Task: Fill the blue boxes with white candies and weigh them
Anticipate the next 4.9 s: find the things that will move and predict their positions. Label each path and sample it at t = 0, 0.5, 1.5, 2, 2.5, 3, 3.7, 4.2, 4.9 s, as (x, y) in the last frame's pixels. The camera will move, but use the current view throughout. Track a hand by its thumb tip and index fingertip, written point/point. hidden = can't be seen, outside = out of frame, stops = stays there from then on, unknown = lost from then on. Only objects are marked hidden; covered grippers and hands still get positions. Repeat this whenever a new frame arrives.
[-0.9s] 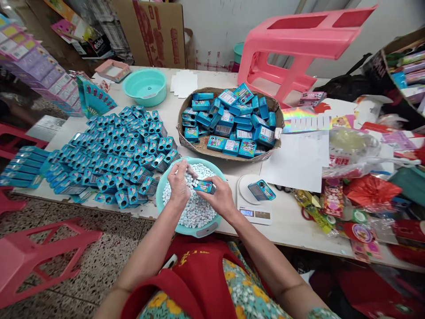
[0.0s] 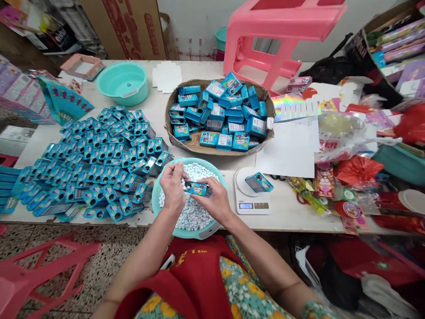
blue candy box: (259, 183) (259, 183) (262, 184) (177, 140) hidden hidden hidden hidden hidden
blue candy box: (196, 189) (202, 192) (286, 228) (260, 189) (259, 186) (259, 186) (217, 183) (216, 177) outside
left hand: (182, 164)/(183, 172) (177, 158)/(176, 167) (259, 187)/(268, 177) (182, 142)/(172, 131) unknown
right hand: (192, 196)/(197, 185) (201, 200)/(207, 188) (296, 235)/(300, 229) (262, 190)/(270, 187) (286, 216)/(289, 214) (280, 197)/(282, 191) (216, 189)/(216, 179) (212, 186)/(216, 175) unknown

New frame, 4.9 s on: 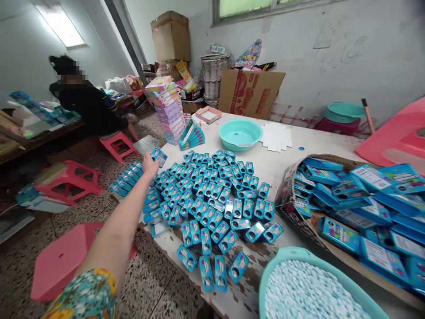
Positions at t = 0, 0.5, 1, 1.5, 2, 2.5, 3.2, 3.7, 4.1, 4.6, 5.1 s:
blue candy box: (158, 158) (168, 164) hidden hidden hidden hidden hidden hidden hidden hidden hidden
blue candy box: (379, 263) (379, 263) (379, 263) (396, 258) outside outside outside outside outside outside outside
left hand: (159, 162)/(153, 155) (170, 163)/(165, 161) (301, 298)/(303, 276) outside/(338, 301) (355, 315)/(346, 315) (351, 311)/(356, 315) outside outside outside outside outside

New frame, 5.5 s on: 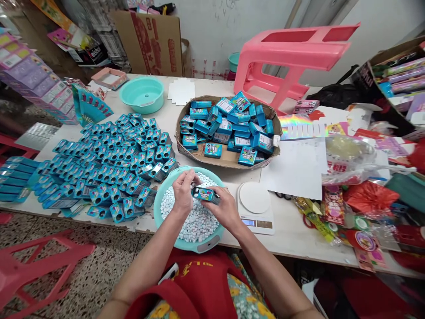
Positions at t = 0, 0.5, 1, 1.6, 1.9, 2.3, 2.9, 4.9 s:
blue candy box: (205, 194) (216, 196) (223, 197) (204, 202) (201, 200) (202, 198) (200, 198) (260, 196)
blue candy box: (263, 143) (263, 143) (263, 143) (263, 143) (263, 143) (263, 143) (263, 143) (274, 132)
handful of white candies: hidden hidden (194, 192) (186, 193) (186, 192) (185, 193) (185, 192) hidden
left hand: (193, 172)/(197, 181) (189, 172)/(193, 178) (200, 190)/(198, 192) (183, 175)/(184, 184) (184, 173)/(185, 182) (183, 172)/(185, 181) (187, 173)/(187, 180) (185, 185)/(186, 186)
right hand: (203, 202)/(205, 190) (215, 203)/(219, 192) (220, 204)/(225, 194) (199, 209)/(202, 197) (199, 206)/(200, 195) (197, 205)/(200, 194) (198, 205)/(200, 194) (269, 136)/(274, 128)

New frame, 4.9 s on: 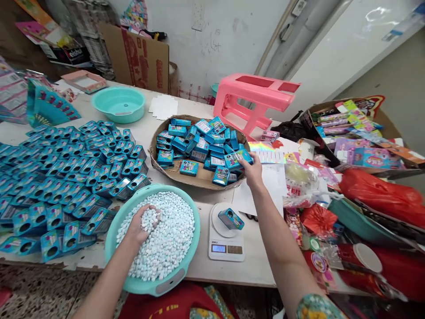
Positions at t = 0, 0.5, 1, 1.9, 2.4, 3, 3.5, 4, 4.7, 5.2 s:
blue candy box: (243, 157) (165, 227) (184, 219) (158, 226) (155, 226) (154, 228) (179, 229) (168, 222) (159, 224) (157, 226)
left hand: (152, 207)/(153, 209) (157, 206)/(160, 209) (163, 206)/(161, 210) (147, 195)/(147, 204) (146, 196)/(148, 205) (145, 198)/(149, 202) (180, 211)/(181, 206) (154, 201)/(153, 205) (154, 195)/(152, 199) (157, 193)/(156, 201)
right hand: (239, 160)/(243, 154) (166, 232)/(173, 210) (179, 230)/(184, 213) (158, 233)/(162, 219) (157, 230)/(161, 218) (155, 233)/(159, 218) (173, 236)/(183, 221) (172, 228)/(177, 216) (160, 230)/(164, 219) (157, 232)/(160, 221)

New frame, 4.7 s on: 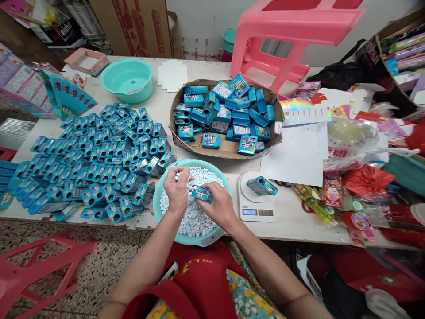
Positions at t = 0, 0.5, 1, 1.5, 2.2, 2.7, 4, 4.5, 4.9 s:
blue candy box: (201, 193) (200, 195) (195, 193) (198, 195) (301, 227) (311, 236) (304, 230) (305, 236) (310, 239)
handful of white candies: (189, 184) (191, 187) (180, 188) (185, 190) hidden hidden hidden hidden hidden
left hand: (189, 168)/(187, 172) (191, 165)/(191, 173) (175, 167)/(180, 176) (180, 166)/(181, 175) (268, 181)/(261, 183) (272, 182)/(269, 175) (209, 179)/(204, 178) (269, 180)/(270, 182) (269, 170)/(269, 170)
right hand: (199, 198)/(200, 189) (196, 200)/(197, 191) (193, 200)/(194, 188) (195, 204)/(199, 190) (301, 231)/(305, 224) (311, 239)/(313, 233) (305, 233)/(309, 227) (307, 238)/(310, 231) (311, 242)/(315, 236)

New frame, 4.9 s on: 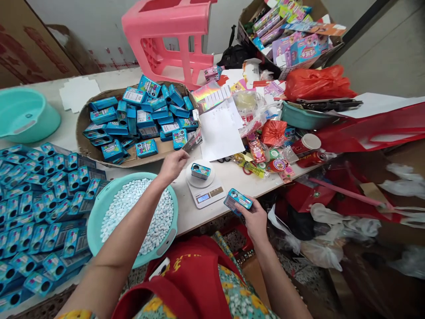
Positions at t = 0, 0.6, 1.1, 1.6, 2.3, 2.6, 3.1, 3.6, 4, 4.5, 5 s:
blue candy box: (201, 172) (201, 172) (201, 172) (201, 172) (201, 172) (201, 172) (201, 172) (201, 172) (154, 170) outside outside
blue candy box: (238, 202) (233, 195) (232, 195) (232, 195) (237, 199) (236, 198) (235, 199) (231, 195) (212, 177) (207, 177) (207, 177)
left hand: (186, 160)/(189, 159) (140, 209)/(141, 209) (137, 206)/(135, 203) (174, 181)/(175, 181) (197, 164)/(197, 162) (181, 166)/(180, 166) (197, 164)/(194, 169) (199, 172)/(196, 170) (140, 180)/(140, 181) outside outside
right hand: (237, 204)/(243, 197) (229, 197)/(235, 190) (228, 199)/(235, 190) (229, 198)/(235, 191) (236, 201)/(242, 194) (235, 199)/(240, 192) (233, 200)/(239, 193) (230, 197)/(235, 190) (205, 182)/(214, 173) unknown

